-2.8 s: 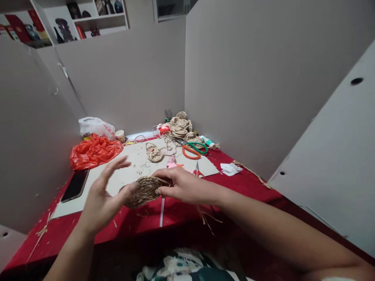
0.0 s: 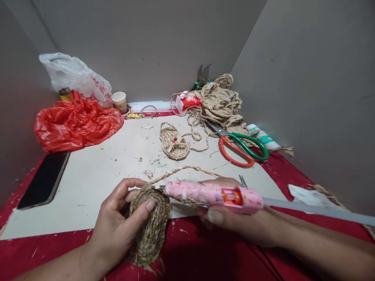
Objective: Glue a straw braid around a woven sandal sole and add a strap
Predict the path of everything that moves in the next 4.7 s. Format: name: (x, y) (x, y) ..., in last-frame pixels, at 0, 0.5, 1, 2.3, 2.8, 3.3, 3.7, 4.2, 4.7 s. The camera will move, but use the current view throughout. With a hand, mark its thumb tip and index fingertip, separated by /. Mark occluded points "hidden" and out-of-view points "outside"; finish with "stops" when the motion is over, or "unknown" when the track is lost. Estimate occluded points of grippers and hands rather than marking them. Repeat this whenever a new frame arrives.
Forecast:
woven straw sandal sole: (149, 225) (149, 232) (148, 232) (143, 230) (140, 231) (139, 229) (137, 227) stops
pink hot glue gun: (214, 196) (216, 204) (219, 202) (229, 199) (232, 203) (233, 207) (232, 210) (230, 207) (229, 215)
left hand: (151, 205)/(145, 188) (152, 211)/(146, 193) (152, 212)/(145, 195) (143, 196)/(140, 182) (140, 191)/(138, 180) (140, 186)/(139, 177) stops
right hand: (205, 215)/(205, 222) (205, 224)/(210, 232) (210, 217)/(221, 238) (217, 216)/(238, 235) (218, 219)/(221, 232) (219, 228)/(241, 236) (219, 230)/(189, 217) (211, 221)/(222, 231) (208, 235)/(219, 243)

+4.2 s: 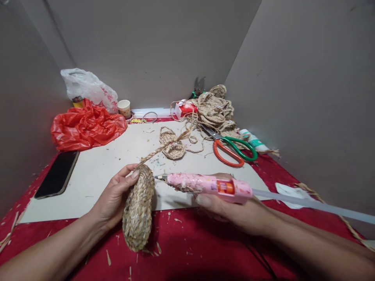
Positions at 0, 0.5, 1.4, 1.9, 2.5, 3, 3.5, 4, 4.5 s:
woven straw sandal sole: (139, 208) (138, 208) (138, 206) (138, 206) (138, 210) (138, 211) (130, 195) (129, 213) (134, 245)
pink hot glue gun: (209, 186) (209, 193) (208, 203) (207, 201) (208, 191) (209, 193) (214, 185) (217, 179) (222, 186)
left hand: (142, 175)/(141, 169) (142, 176)/(141, 170) (141, 174)/(141, 169) (140, 175)/(141, 170) (143, 178)/(144, 172) (143, 178)/(145, 172) (132, 169)/(130, 161) (129, 183)/(126, 167) (142, 209)/(140, 188)
right hand: (194, 195)/(206, 209) (192, 207)/(204, 219) (189, 218)/(216, 218) (188, 214)/(214, 222) (190, 202)/(217, 214) (190, 206)/(205, 220) unknown

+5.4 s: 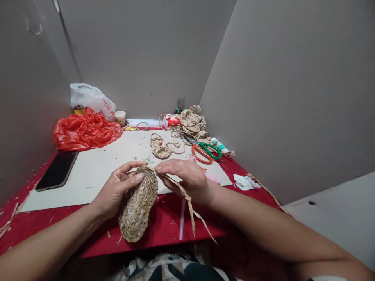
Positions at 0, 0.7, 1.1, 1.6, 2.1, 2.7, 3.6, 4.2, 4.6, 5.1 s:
woven straw sandal sole: (138, 205) (138, 204) (139, 201) (140, 199) (141, 197) (141, 194) stops
left hand: (144, 177)/(146, 166) (143, 176)/(145, 166) (143, 174)/(142, 163) (143, 173)/(142, 163) (142, 172)/(140, 162) (141, 170)/(138, 161) (139, 170)/(135, 160) (146, 178)/(136, 163) (147, 178)/(137, 163) (146, 178)/(139, 165)
right hand: (162, 178)/(156, 176) (163, 181)/(156, 178) (168, 181)/(153, 176) (161, 180)/(152, 174) (157, 179)/(155, 173) (156, 180)/(157, 178) (155, 183)/(158, 183) (155, 184)/(154, 183) stops

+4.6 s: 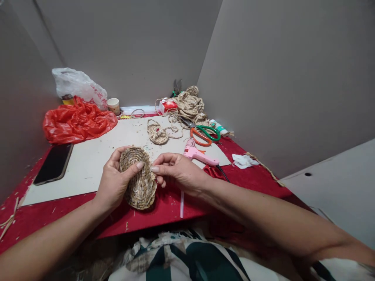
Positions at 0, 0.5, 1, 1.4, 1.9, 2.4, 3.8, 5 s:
woven straw sandal sole: (138, 179) (139, 179) (134, 174) (131, 166) (131, 167) (135, 167) (136, 167) (129, 167)
large scissors with orange and green handles: (199, 132) (199, 132) (199, 132) (199, 132) (199, 132) (199, 132) (201, 131) (222, 130)
left hand: (143, 163)/(132, 150) (143, 163)/(135, 152) (134, 157)/(127, 147) (137, 156)/(140, 153) (137, 157)/(138, 154) (138, 156)/(139, 154) (144, 162)/(142, 158) (136, 161)/(137, 159)
right hand: (150, 169)/(154, 169) (150, 169)/(152, 170) (143, 177)/(138, 168) (141, 167)/(150, 159) (143, 175)/(142, 166) (150, 173)/(151, 168) (204, 133)/(203, 135) (218, 136)/(226, 137)

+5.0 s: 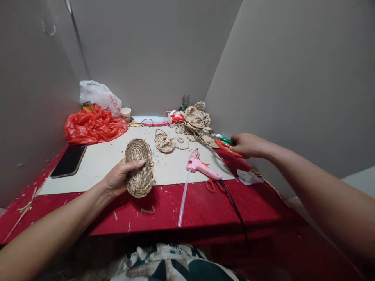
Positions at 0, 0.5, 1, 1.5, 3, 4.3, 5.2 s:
woven straw sandal sole: (139, 168) (136, 167) (135, 166) (137, 167) (134, 168) (135, 177) (137, 182)
large scissors with orange and green handles: (227, 144) (221, 191) (208, 192) (210, 195) (210, 192) (201, 197) (197, 202)
left hand: (146, 164)/(146, 161) (143, 163)/(144, 160) (143, 163)/(143, 158) (146, 166)/(146, 161) (141, 164)/(142, 161) (139, 173)/(145, 169) (141, 177)/(148, 172)
right hand: (224, 150)/(232, 151) (223, 209)/(200, 181) (197, 207)/(199, 199) (200, 209)/(215, 203) (214, 210)/(203, 205) (210, 195)/(204, 222) (205, 202)/(201, 230)

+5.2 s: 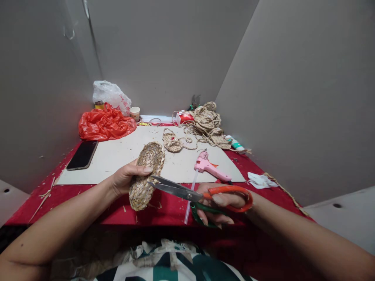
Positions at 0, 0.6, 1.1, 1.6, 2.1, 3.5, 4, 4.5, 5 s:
woven straw sandal sole: (146, 176) (146, 175) (147, 175) (143, 169) (145, 163) (149, 162) (150, 163) (150, 166) (146, 160)
large scissors with orange and green handles: (205, 199) (203, 203) (204, 208) (224, 179) (232, 158) (238, 157) stops
left hand: (151, 172)/(157, 168) (152, 170)/(155, 167) (152, 170)/(155, 168) (148, 164)/(152, 161) (150, 160)/(152, 157) (157, 159)/(155, 155) (158, 162)/(155, 156) (161, 163)/(156, 158) (155, 155)/(151, 153)
right hand: (213, 199)/(208, 226) (213, 199)/(204, 231) (206, 205)/(208, 224) (216, 194)/(221, 194) (230, 157)/(237, 159) (164, 175)/(169, 177) (163, 169)/(165, 172) (170, 176)/(166, 178) (189, 160)/(187, 155)

